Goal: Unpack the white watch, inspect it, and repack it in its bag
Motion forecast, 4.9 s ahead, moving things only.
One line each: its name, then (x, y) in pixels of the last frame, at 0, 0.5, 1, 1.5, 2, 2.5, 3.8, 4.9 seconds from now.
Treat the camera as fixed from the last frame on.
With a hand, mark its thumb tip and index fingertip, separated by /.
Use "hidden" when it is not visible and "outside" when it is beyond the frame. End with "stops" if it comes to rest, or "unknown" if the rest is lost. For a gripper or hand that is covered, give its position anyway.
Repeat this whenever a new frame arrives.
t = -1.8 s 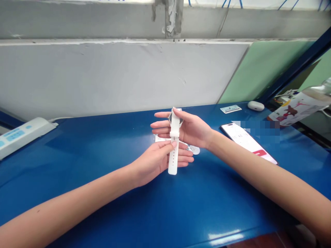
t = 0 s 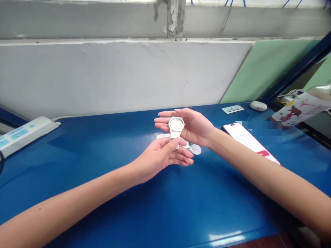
white wristwatch: (176, 127) (175, 128) (176, 128) (175, 125) (179, 138) (183, 137) (190, 140) hidden
left hand: (185, 138)/(187, 148) (182, 139)/(185, 146) (182, 140)/(186, 148) (178, 134)/(183, 141) (171, 144)/(178, 134) (177, 150)/(179, 133) (174, 151)/(177, 137) (174, 152)/(176, 138)
right hand: (173, 113)/(160, 115) (175, 108)/(161, 114) (175, 106)/(161, 115) (177, 103)/(164, 109) (193, 147)/(181, 137) (200, 141)/(188, 136) (199, 145)/(191, 142) (192, 153)/(184, 143)

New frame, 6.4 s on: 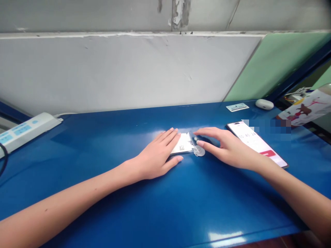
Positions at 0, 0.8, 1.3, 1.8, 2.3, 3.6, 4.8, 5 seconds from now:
clear plastic bag with white card and round tag: (182, 143) (182, 144) (182, 145) (183, 144) (185, 143) (190, 147) (188, 151) (188, 151)
left hand: (182, 158)/(181, 136) (182, 160)/(182, 138) (182, 159)/(184, 139) (180, 154)/(182, 138) (177, 152)/(184, 135) (181, 165)/(183, 127) (170, 141)/(174, 135) (172, 143)/(173, 135)
right hand: (198, 144)/(193, 136) (196, 150)/(187, 146) (189, 158)/(184, 146) (193, 144)/(186, 141) (200, 139)/(191, 136) (199, 134)/(191, 127) (196, 141)/(188, 132) (196, 140)/(189, 131)

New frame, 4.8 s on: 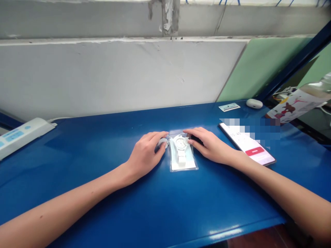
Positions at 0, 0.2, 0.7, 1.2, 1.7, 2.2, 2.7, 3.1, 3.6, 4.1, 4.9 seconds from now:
clear plastic bag with white card and round tag: (182, 152) (182, 151) (182, 149) (182, 148) (182, 148) (182, 148) (182, 148) (182, 148) (182, 148) (180, 145) (176, 143)
left hand: (164, 143)/(168, 136) (166, 144)/(167, 137) (179, 163)/(172, 135) (180, 167)/(173, 135) (179, 166)/(173, 134) (179, 164)/(173, 133) unknown
right hand: (189, 141)/(182, 133) (190, 141)/(183, 132) (191, 163)/(183, 132) (193, 168)/(184, 131) stops

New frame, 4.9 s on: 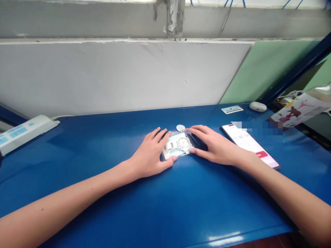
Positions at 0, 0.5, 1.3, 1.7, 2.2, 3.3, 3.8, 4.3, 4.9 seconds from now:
right hand: (192, 151)/(185, 131) (191, 153)/(185, 130) (193, 157)/(188, 130) (195, 159)/(190, 131) (195, 159)/(189, 131) (194, 138)/(187, 133) (196, 153)/(189, 131) (197, 160)/(189, 132) (198, 160)/(189, 131)

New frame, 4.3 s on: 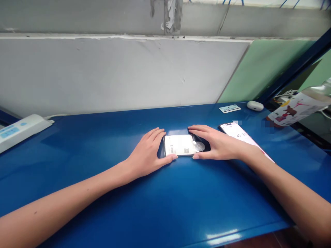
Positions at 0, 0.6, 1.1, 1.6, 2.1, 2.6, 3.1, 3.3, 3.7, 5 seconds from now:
right hand: (196, 159)/(187, 132) (196, 159)/(187, 131) (194, 159)/(187, 131) (194, 158)/(187, 132) (194, 158)/(187, 131) (194, 157)/(187, 132) (187, 154)/(183, 134) (187, 152)/(182, 136) (186, 149)/(183, 136) (195, 142)/(184, 138)

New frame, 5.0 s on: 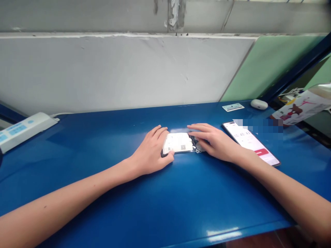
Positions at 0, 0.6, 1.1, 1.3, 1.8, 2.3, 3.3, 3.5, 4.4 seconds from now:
white wristwatch: hidden hidden hidden hidden hidden (194, 139) (197, 125) (197, 125) (191, 135)
left hand: (172, 152)/(171, 135) (176, 157)/(173, 136) (175, 154)/(174, 138) (176, 156)/(176, 140) (174, 155)/(172, 138) (173, 154)/(171, 135) (177, 156)/(173, 131) (176, 152)/(172, 129) (177, 148)/(178, 129)
right hand: (198, 140)/(186, 136) (193, 146)/(187, 139) (191, 149)/(186, 142) (190, 151)/(185, 146) (193, 146)/(189, 141) (199, 146)/(194, 135) (202, 129)/(196, 121) (202, 129)/(195, 121) (197, 138)/(188, 131)

